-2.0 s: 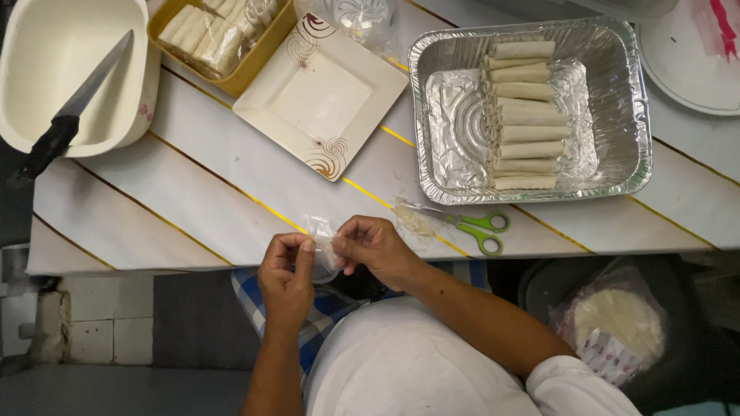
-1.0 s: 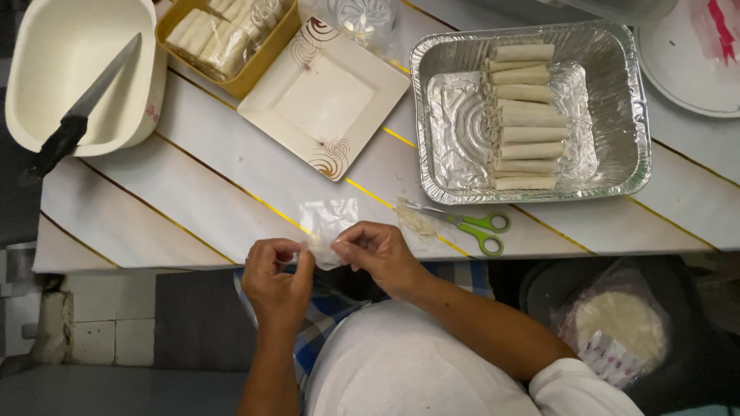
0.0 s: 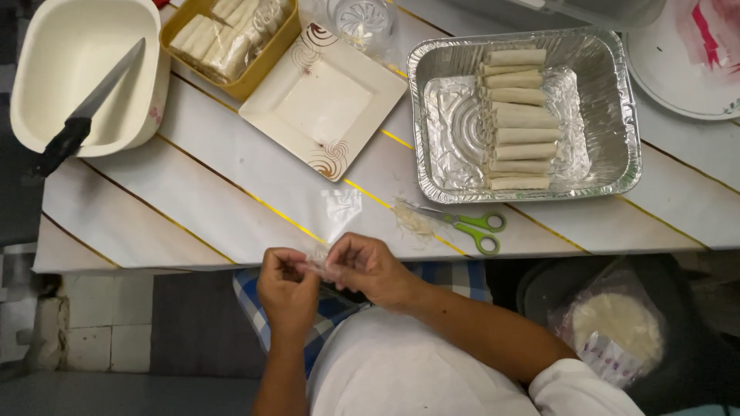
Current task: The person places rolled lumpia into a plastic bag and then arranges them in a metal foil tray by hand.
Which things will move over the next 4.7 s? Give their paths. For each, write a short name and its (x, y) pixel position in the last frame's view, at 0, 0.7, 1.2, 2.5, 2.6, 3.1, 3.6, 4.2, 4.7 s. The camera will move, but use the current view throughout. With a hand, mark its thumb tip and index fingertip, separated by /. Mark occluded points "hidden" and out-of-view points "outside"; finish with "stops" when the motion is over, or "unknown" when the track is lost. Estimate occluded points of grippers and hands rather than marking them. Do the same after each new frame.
small clear plastic bag: (335, 229) (329, 263) (327, 257) (305, 244) (299, 239) (317, 234) (308, 257) (312, 244) (322, 247)
left hand: (308, 270)/(302, 262) (316, 264)/(312, 264) (324, 267)/(313, 265) (301, 258)/(294, 260) (302, 261)/(296, 265) (338, 275)/(327, 276) (310, 247)/(294, 249) (307, 262)/(303, 264) (318, 255)/(312, 251)
right hand: (327, 273)/(331, 266) (328, 253)/(340, 263) (325, 253)/(329, 256) (311, 256)/(353, 266) (313, 254)/(351, 265) (329, 237)/(360, 246) (313, 252)/(330, 250) (320, 226)/(337, 226) (324, 230)/(338, 232)

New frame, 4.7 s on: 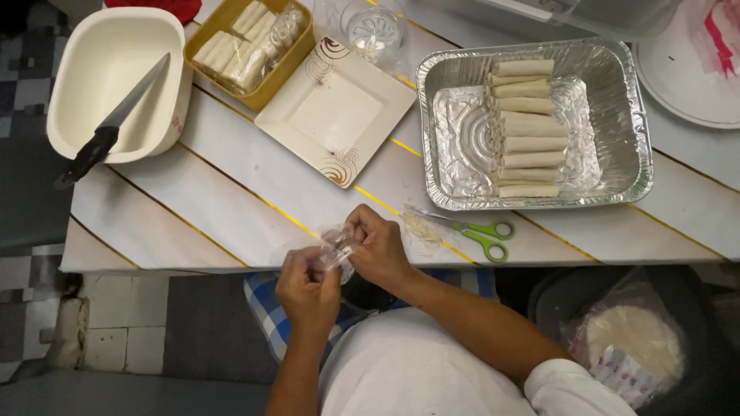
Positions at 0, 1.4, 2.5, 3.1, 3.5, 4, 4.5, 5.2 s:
small clear plastic bag: (333, 250) (328, 250) (324, 250) (327, 246) (328, 248) (332, 242) (341, 239) (344, 239)
left hand: (329, 257)/(323, 252) (326, 246)/(320, 256) (319, 245)/(313, 255) (328, 248)/(317, 248) (314, 247)/(305, 252) (309, 242)/(305, 246) (329, 270)/(320, 245) (329, 236)/(321, 237)
right hand: (335, 233)/(348, 235) (326, 238)/(329, 228) (328, 241)/(334, 234) (330, 229)/(349, 242) (338, 226)/(353, 241) (345, 228)/(355, 237) (350, 219)/(357, 224) (362, 226)/(361, 224)

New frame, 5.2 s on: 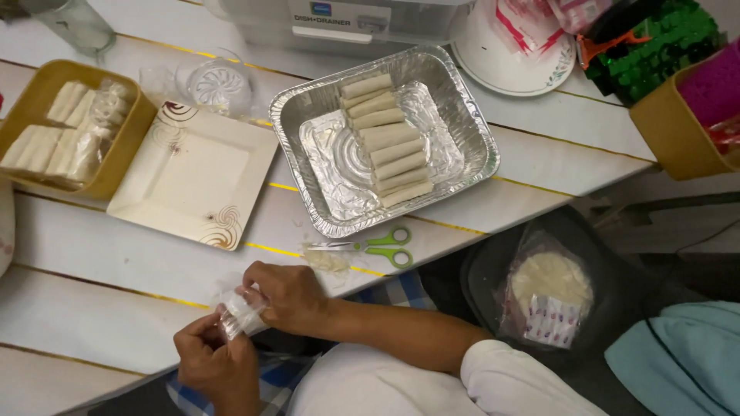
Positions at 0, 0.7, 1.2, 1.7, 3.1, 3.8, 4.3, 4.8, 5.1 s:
small clear plastic bag: (239, 310) (246, 308) (244, 308) (244, 305) (234, 295) (234, 293) (224, 281) (241, 294) (246, 297)
rolled lumpia: (367, 86) (367, 86) (367, 86) (367, 86) (367, 86) (361, 90) (325, 232) (279, 299) (270, 301)
left hand: (223, 312)/(214, 317) (237, 322)/(221, 316) (238, 328)/(226, 314) (248, 313)/(229, 312) (220, 309)/(200, 303) (214, 305)/(200, 300) (209, 298)/(194, 288) (222, 304)/(214, 301) (239, 309)/(232, 307)
right hand: (254, 288)/(251, 289) (263, 285)/(258, 283) (253, 285)/(252, 285) (250, 284)/(248, 270) (373, 93)/(365, 84) (375, 97)/(372, 91) (326, 242)/(321, 223) (283, 308)/(277, 278) (273, 307)/(269, 274)

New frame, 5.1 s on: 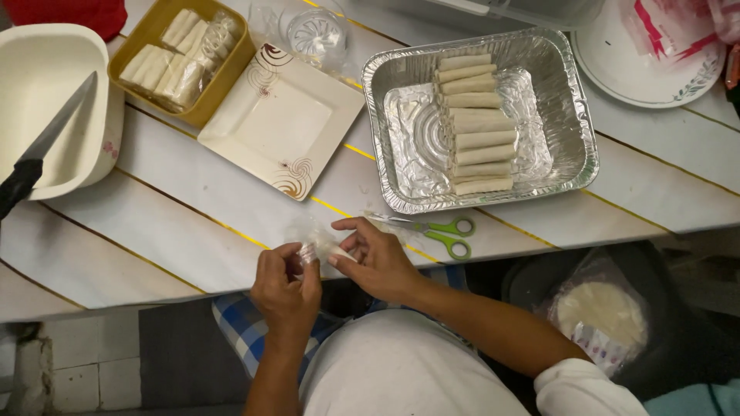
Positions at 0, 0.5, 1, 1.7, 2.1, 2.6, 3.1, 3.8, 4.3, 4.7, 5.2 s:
small clear plastic bag: (312, 243) (300, 239) (287, 243) (276, 260) (272, 262) (270, 257) (250, 240) (278, 260) (291, 270) (289, 266) (289, 277)
rolled lumpia: (332, 252) (311, 241) (300, 250) (290, 263) (281, 273) (277, 264) (251, 257) (275, 266) (278, 259) (281, 257) (283, 268)
left hand: (304, 252)/(299, 248) (299, 253)/(292, 248) (285, 253)/(280, 239) (266, 263)/(268, 254) (268, 258)/(263, 248) (252, 268)/(252, 246) (231, 252)/(231, 223) (254, 249)/(253, 224) (301, 296)/(295, 284) (294, 281)/(283, 275) (311, 292)/(273, 267)
right hand: (334, 258)/(335, 226) (310, 249)/(314, 230) (308, 264)/(306, 231) (294, 271)/(292, 245) (282, 260)/(282, 249) (293, 248)/(288, 236) (269, 234)/(262, 214) (297, 262)/(292, 238) (327, 269)/(328, 263) (319, 279)/(319, 269) (305, 280)/(301, 259)

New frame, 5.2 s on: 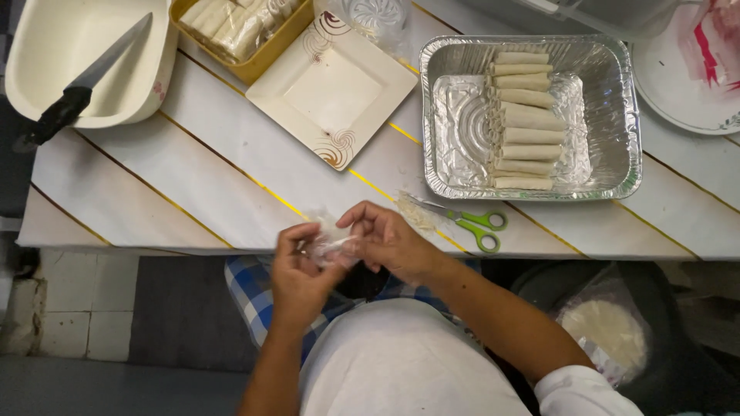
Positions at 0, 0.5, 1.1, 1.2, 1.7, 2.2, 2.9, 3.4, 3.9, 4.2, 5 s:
small clear plastic bag: (328, 239) (342, 233) (320, 219) (316, 218) (306, 226) (316, 238) (293, 188) (304, 160) (319, 178) (319, 178) (313, 181)
rolled lumpia: (327, 228) (333, 226) (316, 219) (312, 216) (308, 216) (316, 228) (297, 203) (302, 196) (323, 199) (324, 201) (316, 191)
left hand: (348, 258)/(312, 228) (331, 241)/(319, 212) (259, 220)/(256, 216) (254, 220)/(252, 214) (250, 233)/(237, 223) (312, 258)/(305, 251) (269, 184)/(260, 163) (275, 133)/(273, 112) (300, 162)/(307, 134) (303, 169)/(307, 158) (317, 177)/(304, 153)
right hand: (346, 244)/(341, 224) (371, 232)/(362, 224) (373, 205)/(368, 204) (372, 208)/(367, 206) (368, 229)/(358, 228) (348, 265)/(341, 255) (316, 181)/(313, 150) (321, 134)/(328, 120) (326, 173)/(328, 171) (328, 162)/(332, 163) (326, 188)/(329, 174)

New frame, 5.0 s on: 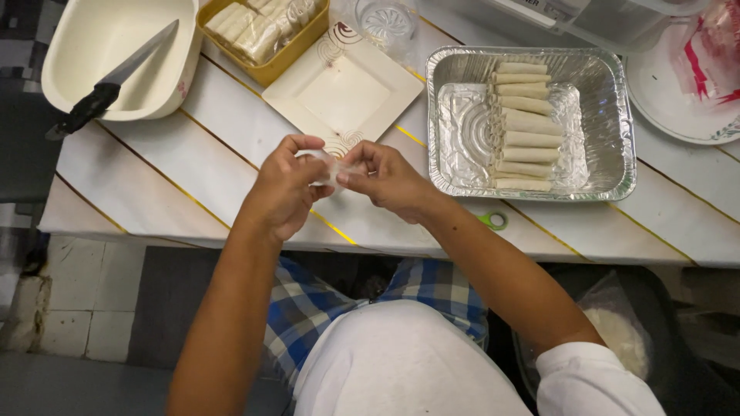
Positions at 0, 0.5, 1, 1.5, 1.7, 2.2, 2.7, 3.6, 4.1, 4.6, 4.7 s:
small clear plastic bag: (327, 171) (332, 182) (333, 182) (319, 136) (318, 145) (327, 192) (326, 198) (333, 203) (340, 199) stops
rolled lumpia: (330, 180) (335, 194) (329, 190) (316, 152) (310, 159) (325, 198) (322, 189) (326, 189) (332, 184) stops
left hand: (332, 166)/(320, 144) (322, 177)/(316, 172) (317, 179)/(318, 168) (277, 122)/(295, 114) (275, 128)/(293, 122) (316, 188)/(315, 183) (326, 229)/(325, 222) (333, 221)/(327, 214) (334, 212)/(330, 204) stops
right hand: (339, 178)/(342, 166) (340, 166)/(338, 175) (343, 188)/(346, 172) (346, 121)/(338, 117) (346, 133)/(338, 130) (345, 194)/(342, 188) (355, 223)/(356, 208) (624, 78)/(627, 70) (581, 102)/(580, 89) (549, 109)/(550, 96) (549, 107)/(549, 96)

